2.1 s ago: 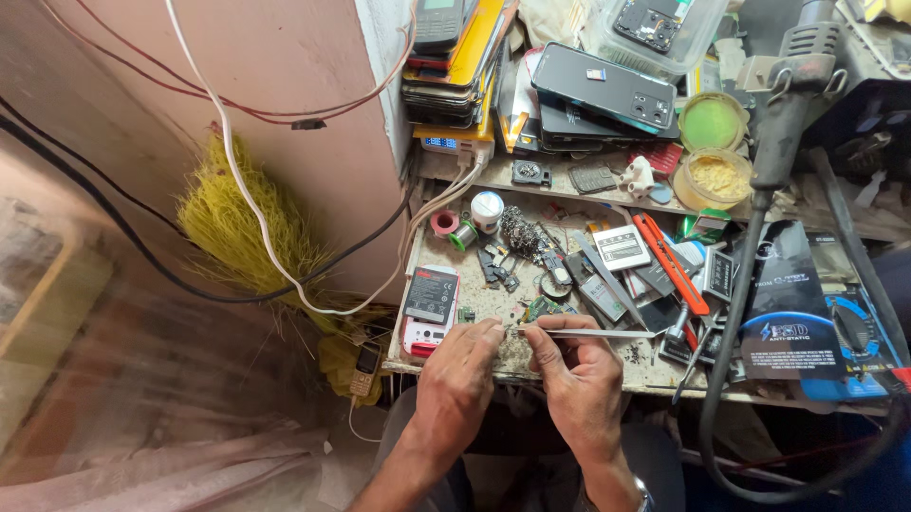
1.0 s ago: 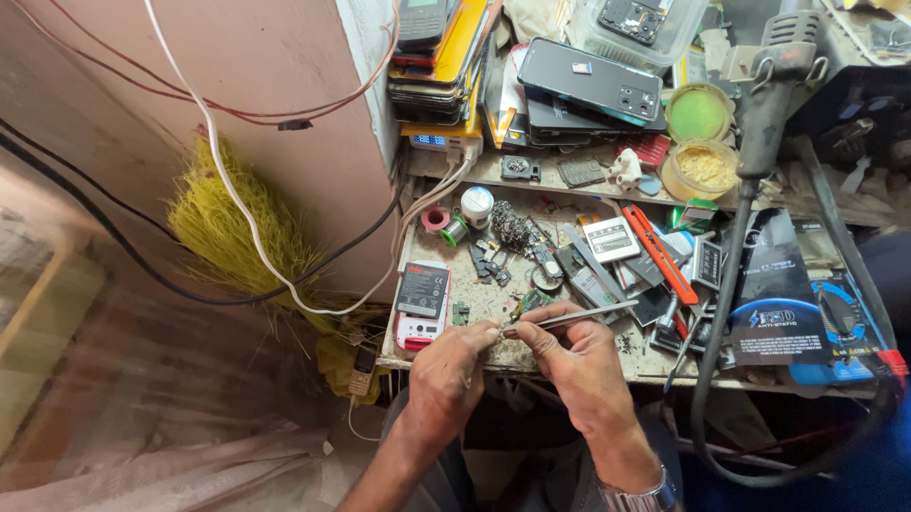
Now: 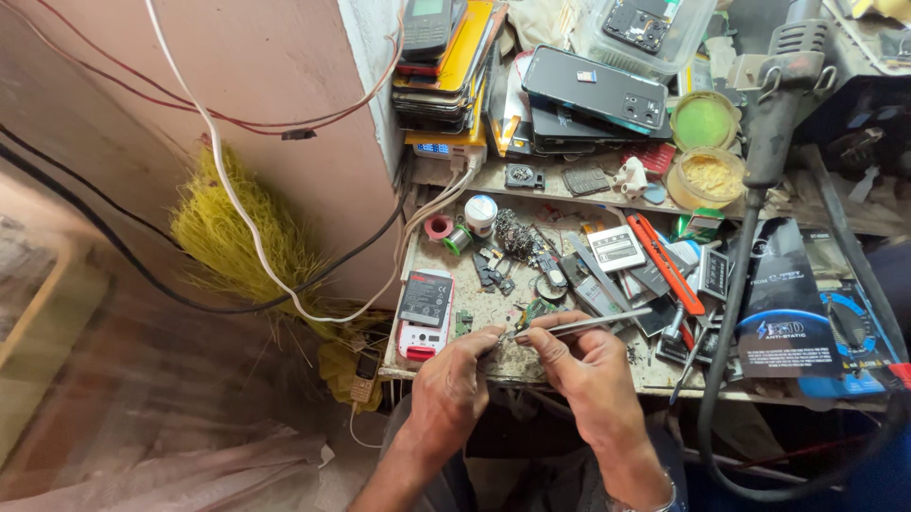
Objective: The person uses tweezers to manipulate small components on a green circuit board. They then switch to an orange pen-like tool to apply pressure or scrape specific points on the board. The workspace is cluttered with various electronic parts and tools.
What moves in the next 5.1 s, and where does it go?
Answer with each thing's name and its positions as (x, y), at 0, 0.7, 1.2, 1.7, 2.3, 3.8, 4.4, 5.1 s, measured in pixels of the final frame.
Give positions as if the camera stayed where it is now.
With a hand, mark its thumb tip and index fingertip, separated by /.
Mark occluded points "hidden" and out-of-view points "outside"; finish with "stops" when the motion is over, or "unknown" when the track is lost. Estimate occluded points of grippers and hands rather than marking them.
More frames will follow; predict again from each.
metal tweezers: (581, 324) (576, 348) (577, 334) (576, 332) (574, 329) (575, 324) (570, 322) (570, 317)
right hand: (536, 336)/(532, 332) (520, 345)/(526, 337) (517, 342)/(519, 334) (522, 340)/(521, 331) (525, 339)/(523, 330) (525, 336)/(521, 331) (528, 338)/(523, 333) (537, 333)/(529, 336)

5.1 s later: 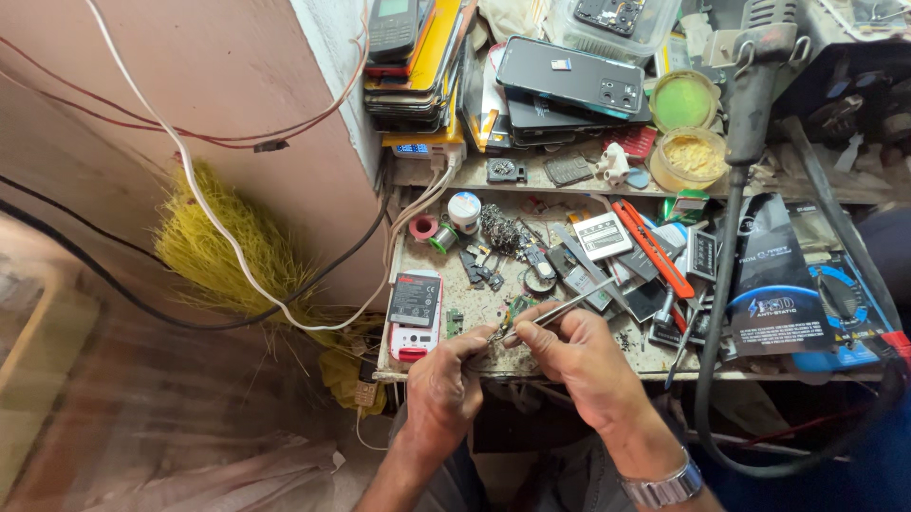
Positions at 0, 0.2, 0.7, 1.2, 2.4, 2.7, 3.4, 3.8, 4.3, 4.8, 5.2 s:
metal tweezers: (558, 309) (574, 315) (576, 314) (575, 322) (564, 312) (560, 306) (572, 324) (571, 330) (565, 322) (559, 312) (558, 309)
right hand: (526, 327)/(518, 330) (534, 328)/(524, 323) (532, 326)/(528, 314) (526, 331)/(521, 318) (520, 330)/(511, 323) (522, 326)/(513, 321) (534, 333)/(527, 318) (527, 338)/(520, 324) (519, 334)/(514, 325) (523, 325)/(514, 317) (525, 323)/(516, 316)

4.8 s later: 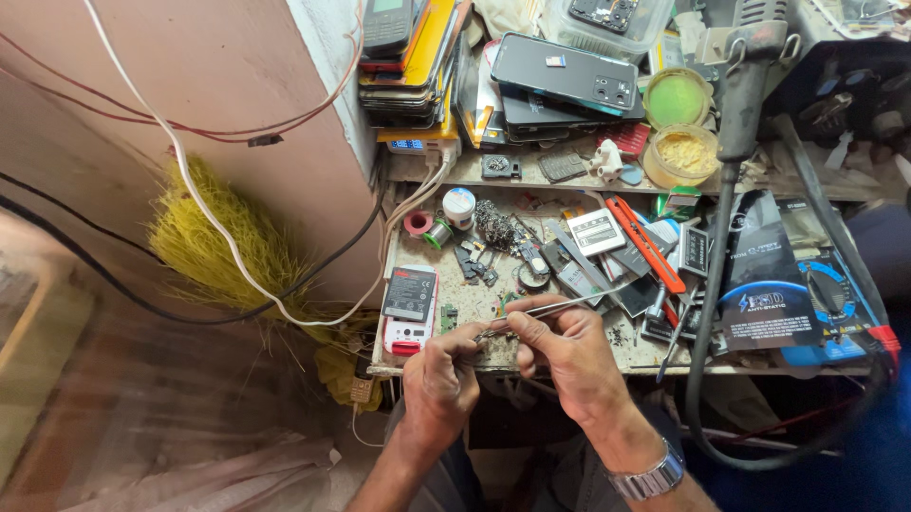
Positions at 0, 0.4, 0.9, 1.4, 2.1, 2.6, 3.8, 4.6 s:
metal tweezers: (554, 306) (553, 303) (552, 302) (550, 306) (559, 330) (562, 324) (554, 308) (570, 309)
right hand: (519, 318)/(510, 311) (520, 317)/(511, 309) (518, 315)/(513, 312) (526, 315)/(517, 310) (508, 336)/(509, 321) (511, 329)/(511, 317) (511, 324)/(507, 314) (527, 318)/(516, 308)

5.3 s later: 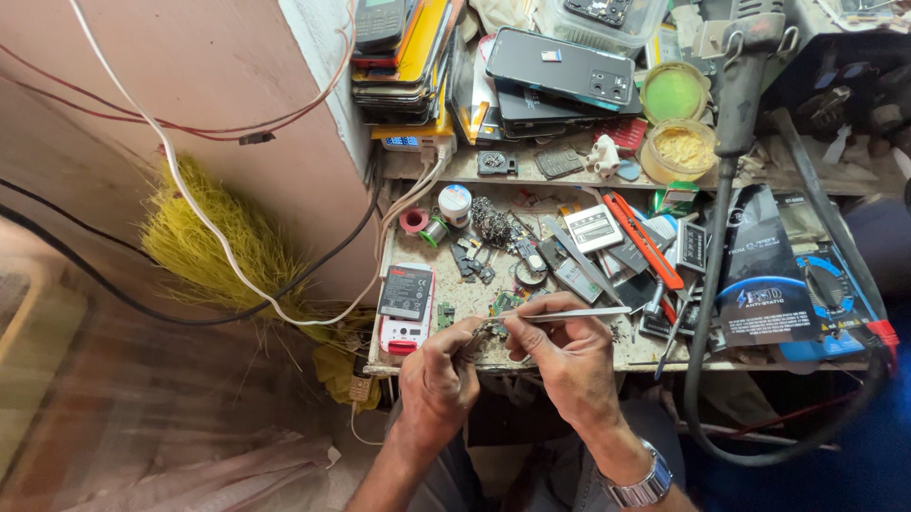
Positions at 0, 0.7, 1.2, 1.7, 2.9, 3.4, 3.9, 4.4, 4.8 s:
metal tweezers: (564, 316) (553, 307) (548, 305) (558, 307) (552, 302) (561, 314) (556, 317) (549, 303) (566, 298)
left hand: (465, 341)/(459, 333) (464, 340)/(460, 335) (470, 339)/(458, 333) (463, 338)/(437, 346) (463, 341)/(457, 333) (464, 342)/(456, 333) (465, 342)/(443, 338) (461, 343)/(458, 335) (471, 339)/(467, 330)
right hand: (513, 325)/(519, 315) (503, 323)/(507, 315) (517, 317)/(516, 309) (512, 319)/(515, 310) (517, 318)/(516, 310) (514, 321)/(515, 315) (505, 329)/(507, 321) (517, 317)/(514, 311) (525, 306)/(522, 299)

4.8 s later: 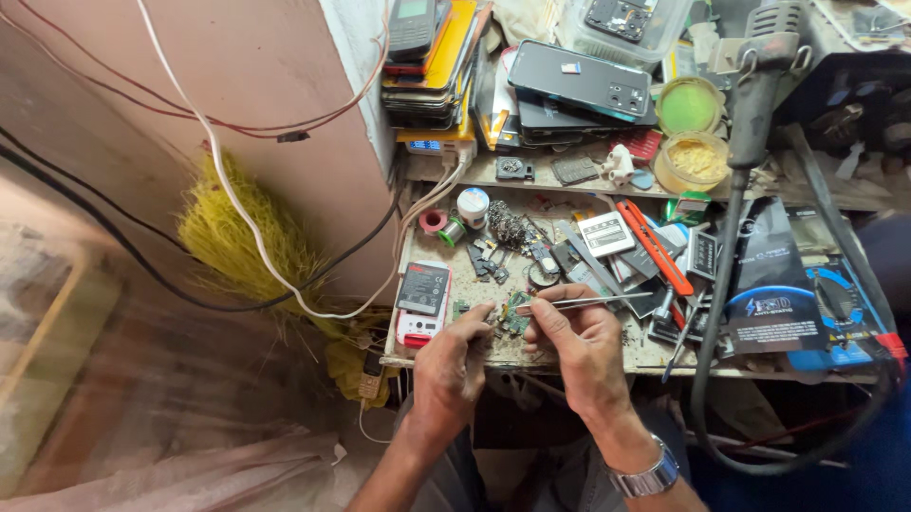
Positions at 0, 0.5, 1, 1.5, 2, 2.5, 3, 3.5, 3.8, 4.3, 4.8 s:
metal tweezers: (581, 300) (585, 302) (596, 300) (587, 301) (575, 307) (571, 310) (567, 304) (560, 298) (568, 301) (569, 316) (566, 308)
small metal electronic component: (492, 311) (495, 304) (486, 287) (497, 301) (500, 307) (502, 308) (504, 316) stops
left hand: (487, 336)/(484, 326) (492, 322)/(489, 294) (480, 312)/(487, 290) (488, 327)/(496, 302) (488, 321)/(491, 308) (486, 322)/(491, 308) (484, 332)/(493, 314) (481, 331)/(492, 317) (477, 330)/(492, 315) (483, 330)/(494, 314) (475, 334)/(492, 314)
right hand: (540, 306)/(538, 299) (542, 305)/(541, 295) (555, 298)/(554, 289) (546, 301)/(543, 291) (529, 312)/(528, 301) (524, 316)/(522, 306) (523, 318)/(521, 313) (527, 311)/(524, 306) (532, 313)/(529, 304) (522, 324)/(524, 314) (525, 320)/(527, 311)

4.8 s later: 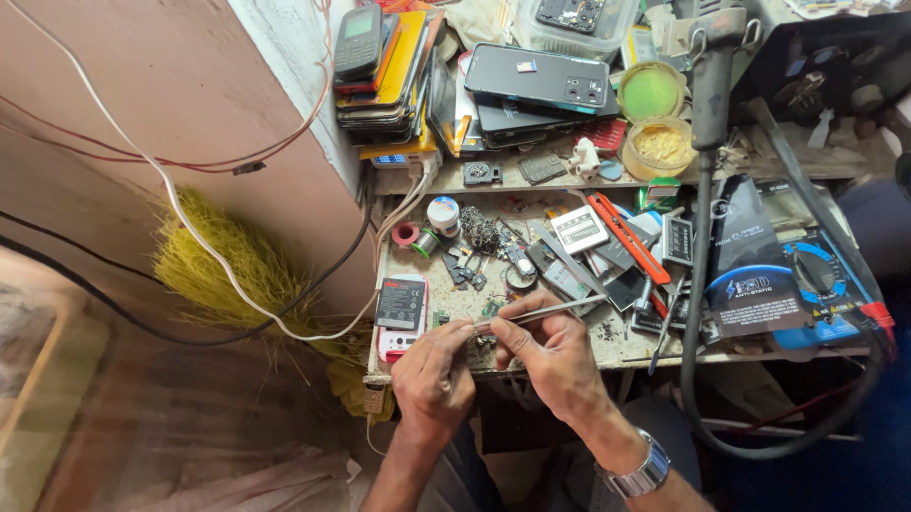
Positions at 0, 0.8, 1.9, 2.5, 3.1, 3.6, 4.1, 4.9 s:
metal tweezers: (542, 311) (554, 310) (543, 319) (547, 314) (545, 332) (541, 315) (533, 311) (544, 319)
right hand: (502, 327)/(504, 318) (525, 320)/(510, 312) (513, 334)/(507, 326) (521, 327)/(515, 315) (512, 342)/(503, 330) (508, 330)/(500, 320) (520, 324)/(508, 315) (508, 334)/(502, 327)

